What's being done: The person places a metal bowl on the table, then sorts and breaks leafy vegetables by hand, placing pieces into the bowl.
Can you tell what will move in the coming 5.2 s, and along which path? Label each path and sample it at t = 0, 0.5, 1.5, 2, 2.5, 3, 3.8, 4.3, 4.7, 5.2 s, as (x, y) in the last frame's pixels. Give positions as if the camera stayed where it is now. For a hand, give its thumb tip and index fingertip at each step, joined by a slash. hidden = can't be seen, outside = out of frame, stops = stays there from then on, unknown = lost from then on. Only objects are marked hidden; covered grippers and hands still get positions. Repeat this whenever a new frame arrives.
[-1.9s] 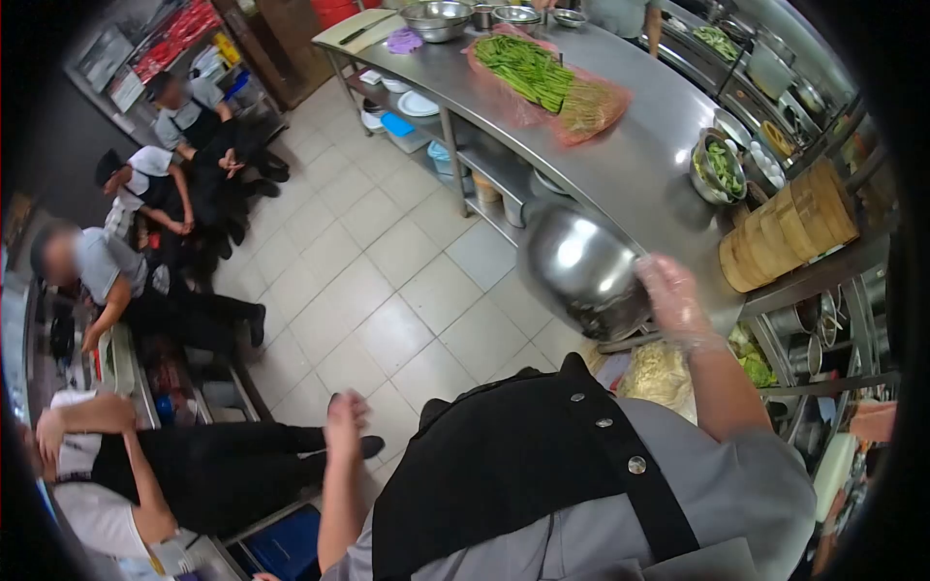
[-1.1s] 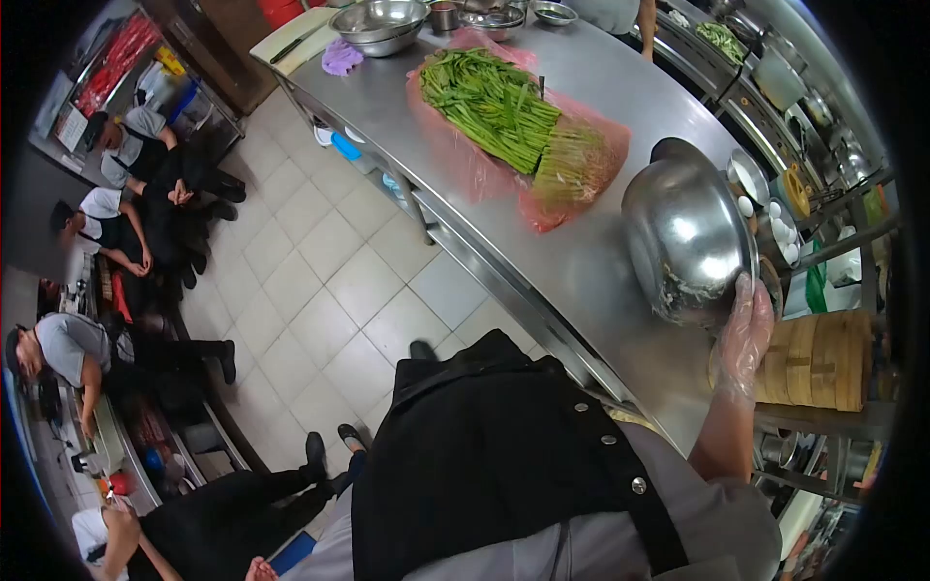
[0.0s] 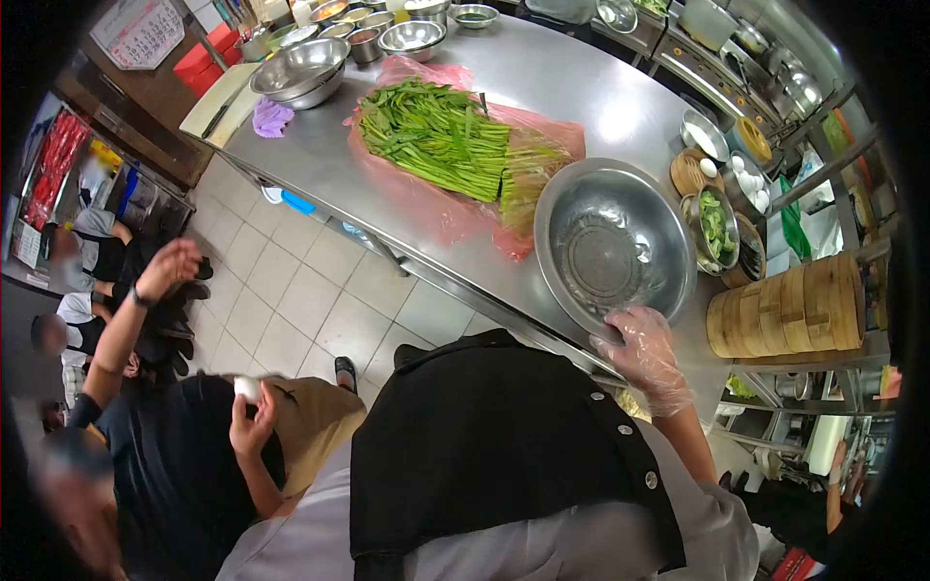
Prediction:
large steel bowl: (615, 247) (615, 251) (615, 251) (615, 251) (616, 251) (619, 251) (624, 112) stops
left hand: (239, 391)/(263, 382) (226, 280)/(248, 272) (332, 354)/(331, 351) (338, 362)/(339, 361) (343, 356)/(343, 357) (340, 363)/(338, 366) (344, 300)/(343, 299) (432, 211)/(432, 200) (435, 208)/(434, 187) (386, 120)/(372, 116)
right hand: (603, 345)/(612, 321) (690, 346)/(681, 351) (654, 337)/(657, 342) (657, 338)/(658, 341) (682, 324)/(643, 318) (641, 319)/(631, 315) (621, 151)/(613, 159) (520, 205)/(536, 166) (536, 215)/(555, 175) (518, 186)/(529, 153)

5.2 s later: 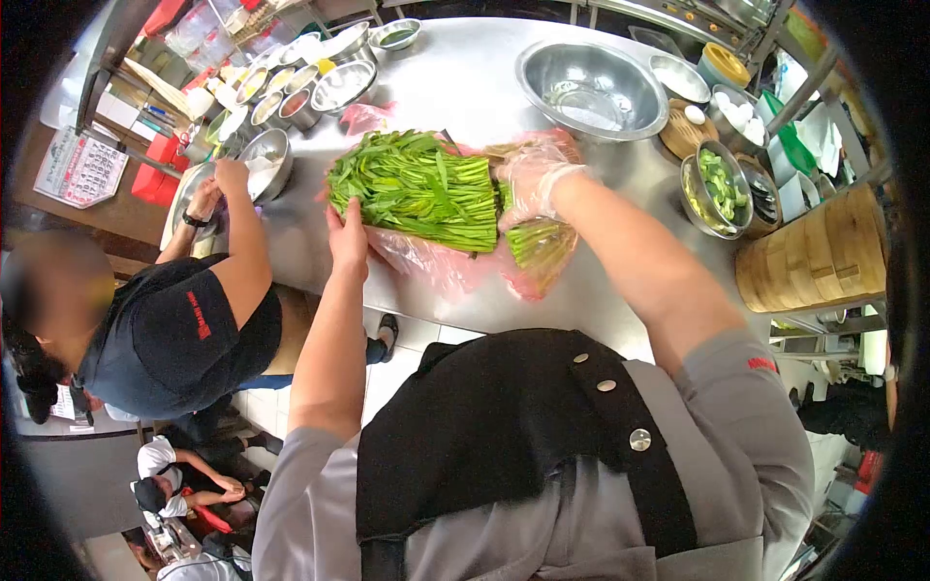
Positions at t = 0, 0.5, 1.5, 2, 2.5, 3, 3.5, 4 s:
bundle of water spinach: (414, 190) (502, 198) (518, 205) (545, 202) (558, 211) stops
pink plastic bag: (501, 259) (570, 290) (576, 293) (587, 291) (589, 301) stops
water spinach stalk: hidden hidden hidden hidden (442, 216) (406, 232) (311, 168) (503, 238)
left hand: (352, 198)/(337, 195) (447, 207)/(416, 185) (505, 305)/(495, 284) (467, 204)/(456, 221) (466, 206)/(438, 184) (418, 186)/(415, 195) (334, 123)/(332, 136) (516, 250)/(518, 239)
right hand: (513, 228)/(511, 182) (591, 273)/(592, 220) (570, 204)/(559, 176) (602, 251)/(597, 216) (613, 260)/(610, 241) (631, 265)/(627, 252) (628, 270)/(625, 256) (676, 230)/(671, 221)

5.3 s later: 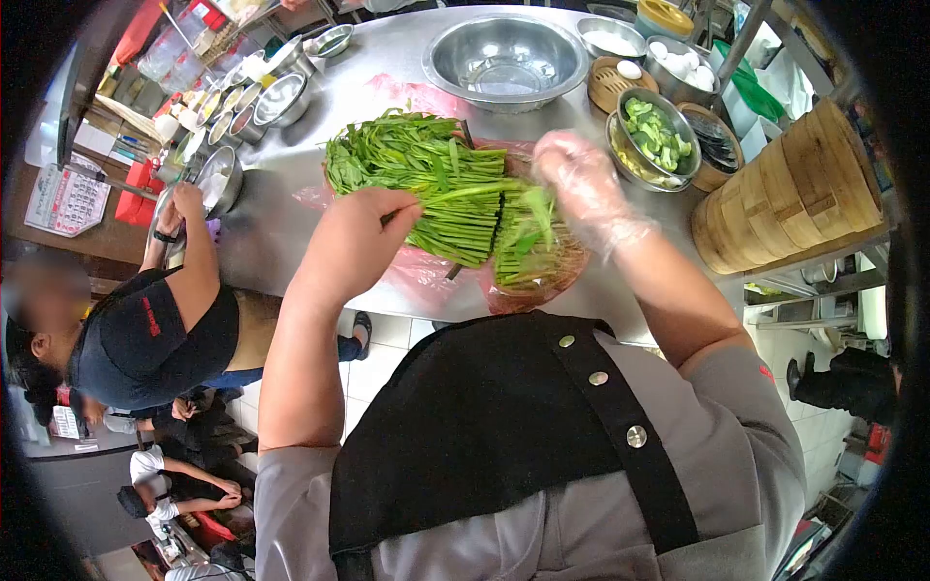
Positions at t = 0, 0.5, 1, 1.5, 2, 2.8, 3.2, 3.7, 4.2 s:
water spinach stalk: (424, 203) (469, 221) (496, 205) (503, 220) stops
water spinach stalk: hidden hidden hidden hidden hidden (369, 235) (314, 247) (392, 198) (423, 208)
left hand: (414, 214)/(409, 209) (462, 233)/(457, 225) (483, 220)/(479, 208) (430, 157)/(427, 155) (431, 258)/(434, 241) (381, 221)/(378, 231) (322, 203)/(322, 207) (384, 201)/(385, 200) (415, 220)/(417, 216)
right hand: (539, 156)/(539, 166) (500, 237)/(506, 235) (588, 145)/(580, 160) (653, 155)/(643, 164) (633, 157)/(622, 166) (599, 177)/(594, 190) (595, 174)/(590, 189) (564, 154)/(560, 148) (491, 199)/(491, 180)

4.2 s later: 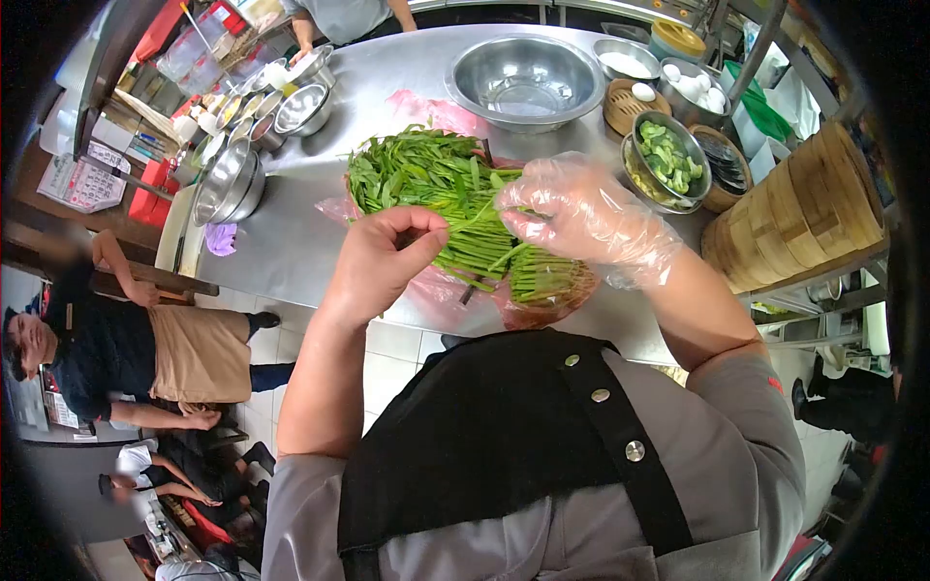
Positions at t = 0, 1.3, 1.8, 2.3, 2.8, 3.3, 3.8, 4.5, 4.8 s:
water spinach stalk: (458, 225) (551, 240) (538, 261) (538, 261) (538, 261) hidden hidden hidden hidden
water spinach stalk: hidden hidden (407, 255) (390, 268) (428, 267) (476, 280) (497, 317) (546, 322) (589, 318)
handful of leafy spinach pieces: hidden (673, 184) (635, 219) (611, 243) (558, 233) (613, 210) (550, 318) (585, 323) (629, 308)
left hand: (441, 236)/(443, 232) (551, 269)/(550, 254) (413, 249)/(417, 264) (382, 240)/(392, 238) (438, 273)/(441, 286) (482, 290)/(487, 302) (489, 340)/(496, 353) (529, 361)/(524, 347) (595, 342)/(583, 330)
right hand: (515, 218)/(515, 201) (649, 183)/(647, 183) (609, 236)/(611, 237) (593, 261)/(596, 253) (554, 242)/(548, 225) (595, 216)/(593, 202) (549, 342)/(537, 322) (582, 355)/(588, 343) (642, 331)/(635, 317)

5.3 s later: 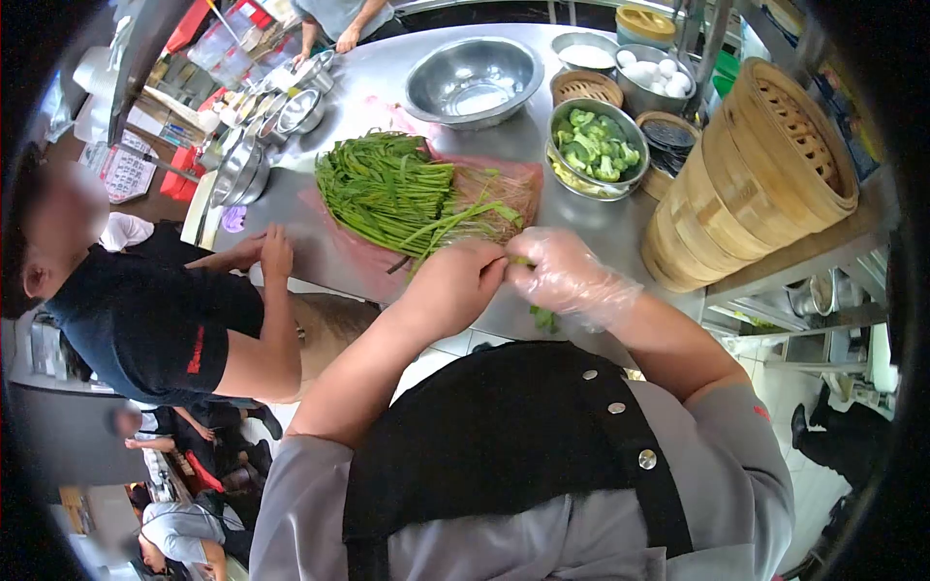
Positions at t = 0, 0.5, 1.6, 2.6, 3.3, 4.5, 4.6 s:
water spinach stalk: (509, 260) (472, 205) (437, 239) (437, 239) hidden hidden hidden
water spinach stalk: hidden hidden hidden (327, 258) (424, 226) (451, 238) (451, 238)
handful of leafy spinach pieces: (523, 261) (552, 183) (480, 101) stops
left hand: (502, 267)/(500, 263) (463, 212)/(456, 186) (371, 256)/(374, 256) (305, 226)/(316, 224) (412, 236)/(409, 238) (376, 235)/(375, 244) (377, 232)/(379, 241)
right hand: (513, 267)/(513, 259) (516, 130)/(511, 147) (430, 163)/(423, 158) (545, 260)/(547, 264) (518, 181)/(511, 180) (578, 260)/(581, 258) (577, 254)/(580, 252)

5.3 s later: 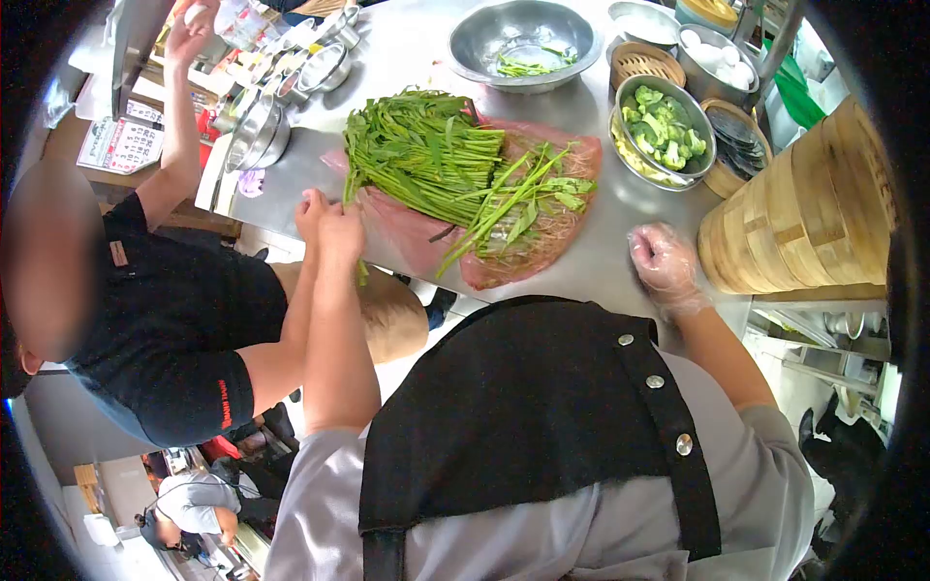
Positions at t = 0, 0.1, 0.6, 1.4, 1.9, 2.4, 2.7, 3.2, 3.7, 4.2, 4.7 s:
water spinach stalk: (350, 200) (338, 193) (254, 148) (396, 151) (478, 202) (509, 232) (512, 205) (512, 205) hidden hidden hidden
water spinach stalk: hidden hidden (270, 139) (428, 177) (428, 177) (428, 177) (428, 177) (414, 157) (434, 180) (414, 231) (426, 213)
left hand: (344, 195)/(349, 201) (332, 195)/(325, 196) (253, 158)/(252, 173) (392, 165)/(401, 161) (462, 217)/(468, 210) (486, 248)/(487, 242) (477, 189)/(471, 185) (415, 172)/(412, 171) (433, 190)/(428, 193) (443, 219)/(440, 216) (450, 219)/(453, 212)
right hand: (637, 240)/(639, 236) (637, 241)/(639, 237) (637, 239)/(639, 235) (642, 230)/(642, 226) (588, 191)/(569, 167) (598, 216)/(598, 221) (633, 232)/(627, 239) (636, 240)/(630, 245) (611, 181)/(601, 176) (515, 198)/(524, 189) (542, 143)/(540, 153)

